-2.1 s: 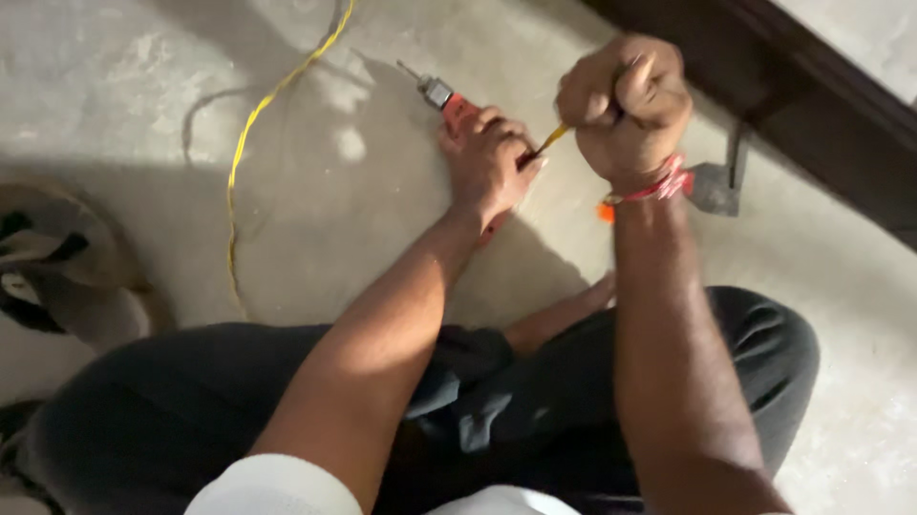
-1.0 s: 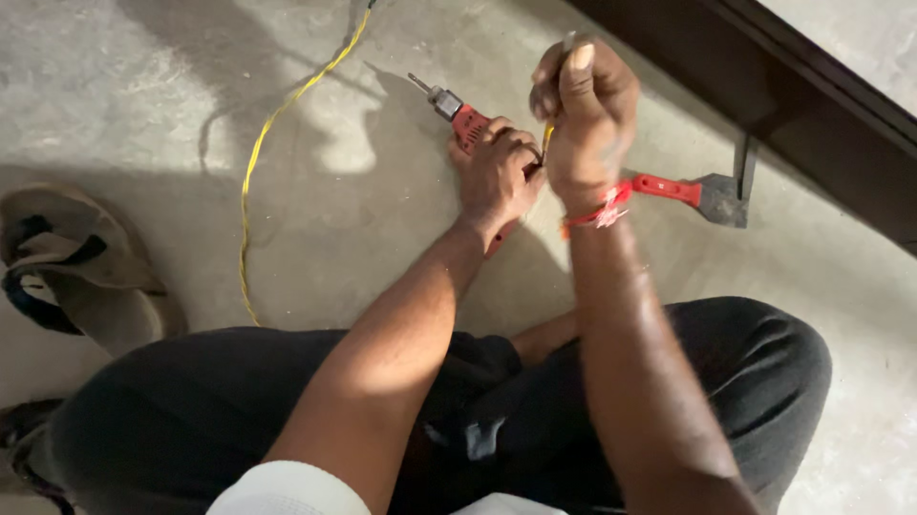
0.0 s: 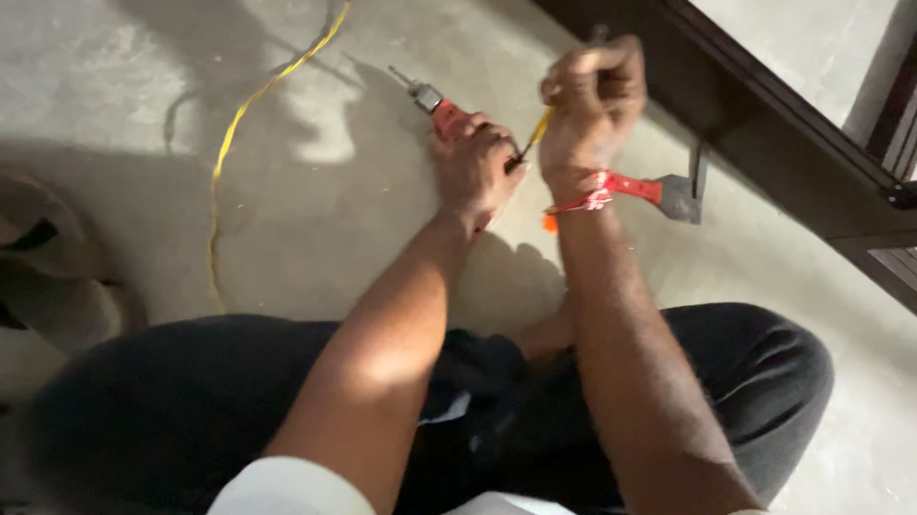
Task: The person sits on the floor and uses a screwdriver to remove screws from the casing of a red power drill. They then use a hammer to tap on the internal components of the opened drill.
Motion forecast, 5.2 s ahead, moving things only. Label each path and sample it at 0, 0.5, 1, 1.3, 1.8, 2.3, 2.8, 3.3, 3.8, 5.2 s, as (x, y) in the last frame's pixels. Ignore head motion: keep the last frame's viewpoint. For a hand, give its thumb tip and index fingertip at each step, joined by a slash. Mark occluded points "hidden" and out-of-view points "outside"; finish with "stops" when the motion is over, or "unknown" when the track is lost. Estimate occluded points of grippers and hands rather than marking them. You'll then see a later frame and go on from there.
red power drill: (450, 122) (450, 115) (443, 118) (446, 119) (445, 115) (444, 115) (448, 113) (445, 117) (447, 115) (480, 168)
yellow-handled screwdriver: (547, 117) (507, 119) (565, 115) (592, 112) (584, 112) (579, 112) (592, 107) (597, 108) (599, 95) (584, 150)
left hand: (521, 171)/(509, 161) (523, 167)/(511, 154) (521, 162)/(507, 155) (519, 168)/(506, 162) (522, 164)/(508, 156) (520, 165)/(507, 153) (523, 164)/(508, 156) (516, 165)/(505, 154) (520, 166)/(508, 155) (437, 136)/(465, 98)
right hand: (577, 63)/(586, 77) (579, 68)/(576, 84) (612, 57)/(573, 84) (626, 48)/(588, 69) (627, 45)/(578, 71) (618, 30)/(576, 62) (638, 33)/(594, 54) (647, 46)/(613, 62) (642, 39)/(601, 55) (565, 128)/(601, 116)

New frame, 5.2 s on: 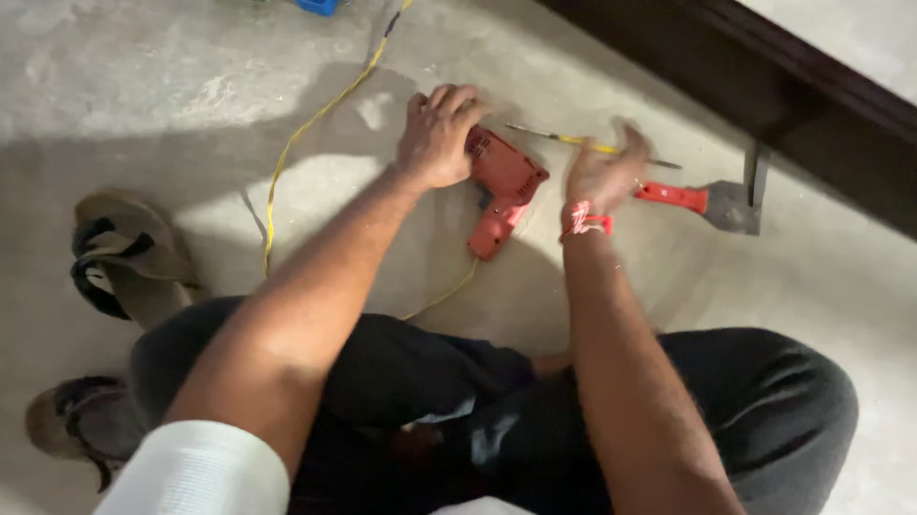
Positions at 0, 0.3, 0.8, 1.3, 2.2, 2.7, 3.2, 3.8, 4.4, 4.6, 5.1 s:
red power drill: (504, 175) (497, 160) (499, 164) (505, 162) (527, 176) (527, 169) (521, 168) (517, 164) (529, 158) (532, 162) (518, 161)
red drill casing half: (504, 172) (496, 157) (499, 161) (505, 160) (527, 173) (527, 166) (521, 166) (516, 161) (528, 156) (531, 159) (517, 159)
yellow-handled screwdriver: (590, 145) (598, 106) (598, 106) (598, 106) (598, 106) (598, 106) (598, 106) (595, 102) (587, 89) (510, 60) (422, 114)
left hand: (462, 148)/(484, 110) (470, 161)/(498, 125) (490, 133)/(506, 119) (480, 169)/(507, 116) (506, 159)/(520, 142) (508, 162)/(515, 138) (467, 174)/(482, 128) (445, 129)/(433, 119) (481, 162)/(485, 152) (499, 164)/(487, 142) (512, 170)/(478, 145)
right hand: (590, 128)/(631, 111) (493, 170)/(513, 143) (497, 167)/(510, 146) (498, 172)/(511, 149) (531, 176)/(550, 155) (528, 166)/(546, 140) (538, 178)/(551, 147) (616, 122)/(616, 104) (606, 72)/(608, 75) (572, 32)/(582, 2) (483, 100)/(494, 88)

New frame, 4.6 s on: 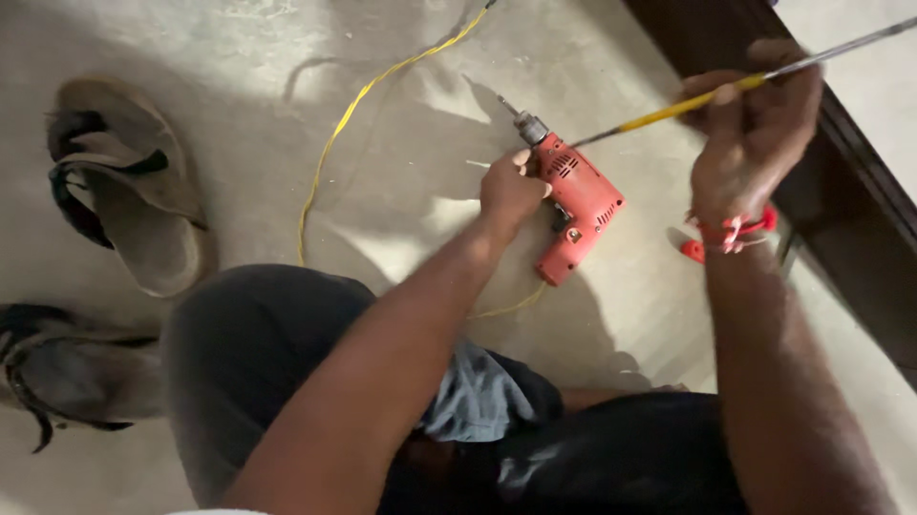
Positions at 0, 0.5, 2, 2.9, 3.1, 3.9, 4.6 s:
red power drill: (579, 193) (571, 188) (574, 194) (562, 178) (562, 178) (571, 182) (577, 183)
red drill casing half: (579, 190) (571, 185) (574, 191) (561, 175) (562, 175) (571, 180) (576, 180)
yellow-handled screwdriver: (695, 103) (616, 128) (616, 85) (604, 115) (598, 115) (621, 119) (652, 116)
left hand: (546, 184)/(536, 157) (569, 196)/(539, 160) (552, 162)/(530, 156) (579, 191)/(545, 156) (580, 191)/(546, 159) (580, 192)/(546, 164) (580, 195)/(557, 148)
right hand: (719, 93)/(747, 70) (612, 126)/(634, 119) (593, 116)/(595, 117) (568, 139)/(579, 133) (575, 138)/(574, 125) (584, 143)/(590, 133) (611, 130)/(617, 122)

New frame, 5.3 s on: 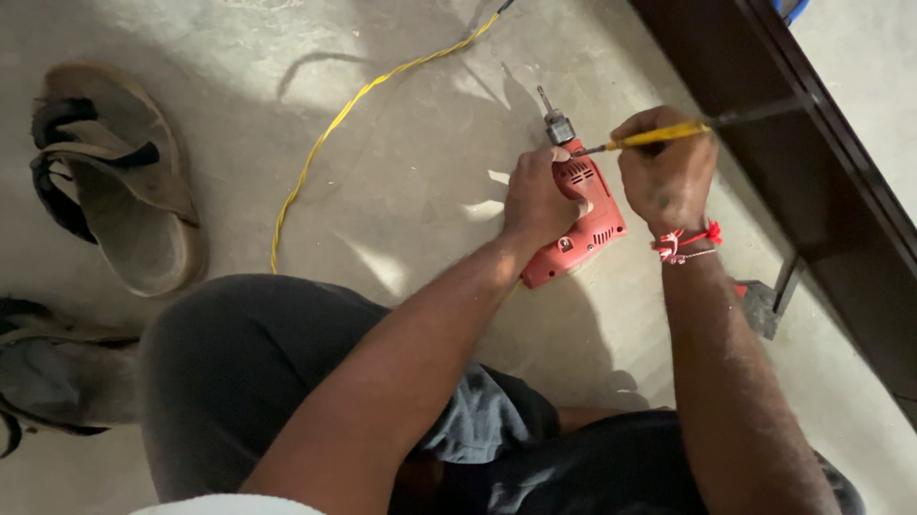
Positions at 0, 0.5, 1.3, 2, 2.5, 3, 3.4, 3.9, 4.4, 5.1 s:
red power drill: (590, 200) (553, 260) (595, 226) (595, 226) (590, 195) (585, 206) (581, 203) (573, 203) (574, 214) (562, 196)
red drill casing half: (590, 197) (553, 260) (596, 224) (596, 224) (596, 194) (595, 208) (593, 206) (585, 206) (592, 207) (597, 87)
yellow-handled screwdriver: (661, 134) (517, 178) (548, 77) (660, 115) (627, 171) stops
left hand: (588, 204)/(564, 153) (589, 183)/(572, 157) (526, 90)/(526, 89) (629, 136)/(628, 112) (540, 258)/(530, 234) (530, 262)/(524, 244) (521, 261)/(520, 247) (513, 274)/(512, 244) (539, 251)/(534, 208) (523, 91)/(541, 88)
right hand: (632, 145)/(626, 129) (548, 209)/(529, 181) (619, 165)/(619, 122) (663, 155)/(662, 167) (580, 201)/(591, 206) (575, 218)/(602, 229) (582, 211)/(594, 220) (585, 209)/(597, 218) (599, 193)/(600, 212) (661, 166)/(626, 187)

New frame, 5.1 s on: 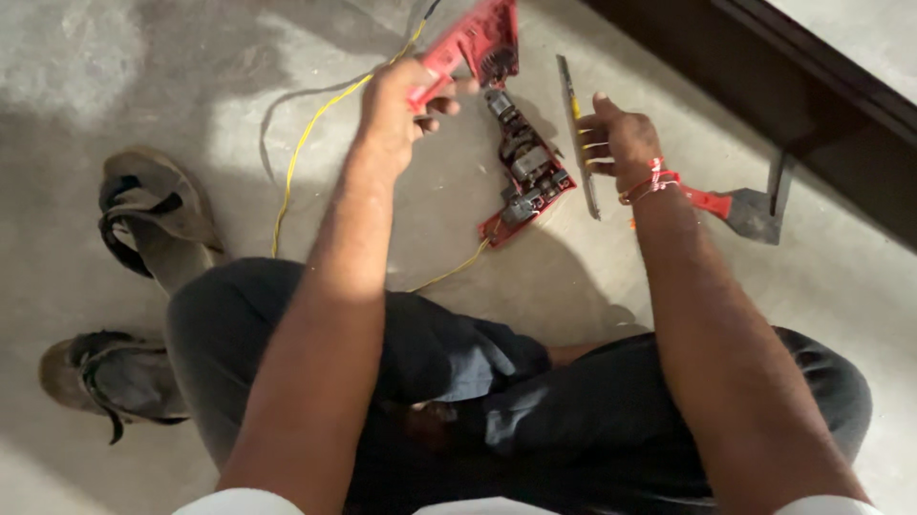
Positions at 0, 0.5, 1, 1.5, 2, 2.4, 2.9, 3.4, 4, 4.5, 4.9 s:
red power drill: (527, 169) (527, 169) (527, 169) (527, 169) (527, 169) (518, 151) (527, 139) (534, 141) (531, 144) (534, 143) (545, 157)
red drill casing half: (476, 43) (351, 76) (362, 67) (431, 60) (451, 104) (455, 121) stops
yellow-handled screwdriver: (577, 122) (577, 122) (587, 105) (582, 118) (611, 67) (574, 121) (575, 96) (584, 178) (553, 171) (561, 168) (543, 153)
left hand: (425, 69)/(448, 62) (336, 102)/(353, 101) (379, 119)/(378, 128) (396, 134)/(396, 100) (424, 151)/(408, 129) (493, 206)/(487, 184) (508, 206)/(506, 192) (506, 196)/(510, 181) (506, 202)/(514, 185) (507, 203)/(514, 189) (506, 127)/(525, 114)
right hand: (602, 95)/(581, 126) (583, 152)/(590, 143) (595, 141)/(603, 132) (591, 146)/(599, 139) (606, 122)/(607, 118) (547, 148)/(550, 143) (571, 147)/(569, 135) (617, 182)/(618, 166) (551, 175)/(565, 171) (557, 172)/(573, 171) (584, 171)/(570, 147)

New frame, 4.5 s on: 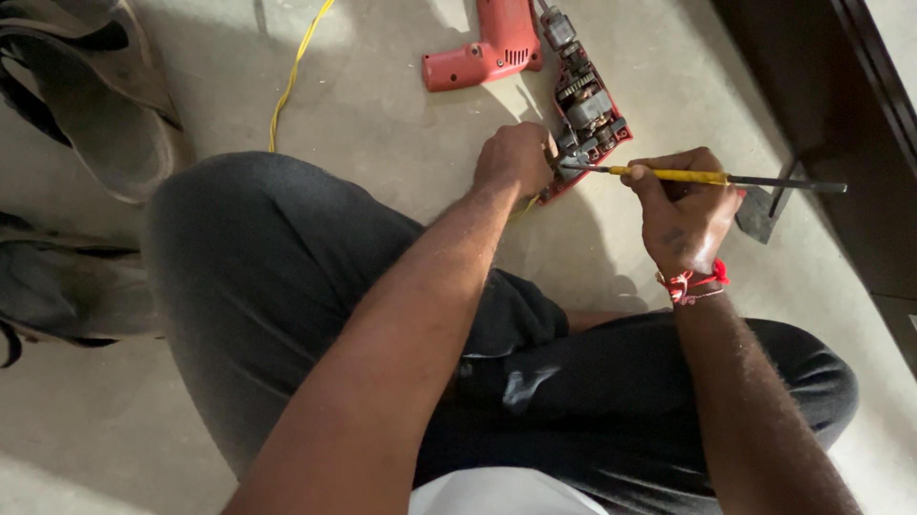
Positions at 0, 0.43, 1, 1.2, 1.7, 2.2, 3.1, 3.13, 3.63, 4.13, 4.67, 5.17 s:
red power drill: (587, 110) (590, 134) stops
yellow-handled screwdriver: (678, 176) (655, 148) (695, 262) (728, 299) stops
red-handled scraper: (749, 209) (749, 209) (749, 209) (729, 195) (730, 225) (766, 251) (762, 237) (763, 236) (765, 172) (775, 284) (793, 283) (788, 345)
left hand: (540, 172)/(550, 158) (591, 89)/(616, 80) (560, 153)/(557, 146) (560, 160)/(557, 152) (559, 177)/(544, 167) (562, 190)/(550, 166) (557, 189)/(548, 174) (557, 189)/(548, 174) (549, 179)/(535, 166) (537, 176)/(530, 161) (554, 170)/(551, 160) (774, 264)/(821, 249)
right hand: (634, 166)/(653, 170) (662, 173)/(658, 141) (644, 249)/(637, 245) (706, 201)/(720, 189) (700, 203)/(707, 228) (685, 251)/(692, 258) (705, 204)/(709, 201) (708, 202)/(712, 197) (712, 157)/(732, 149) (729, 324)/(733, 314) (795, 324)/(802, 294) (772, 369)/(782, 364)

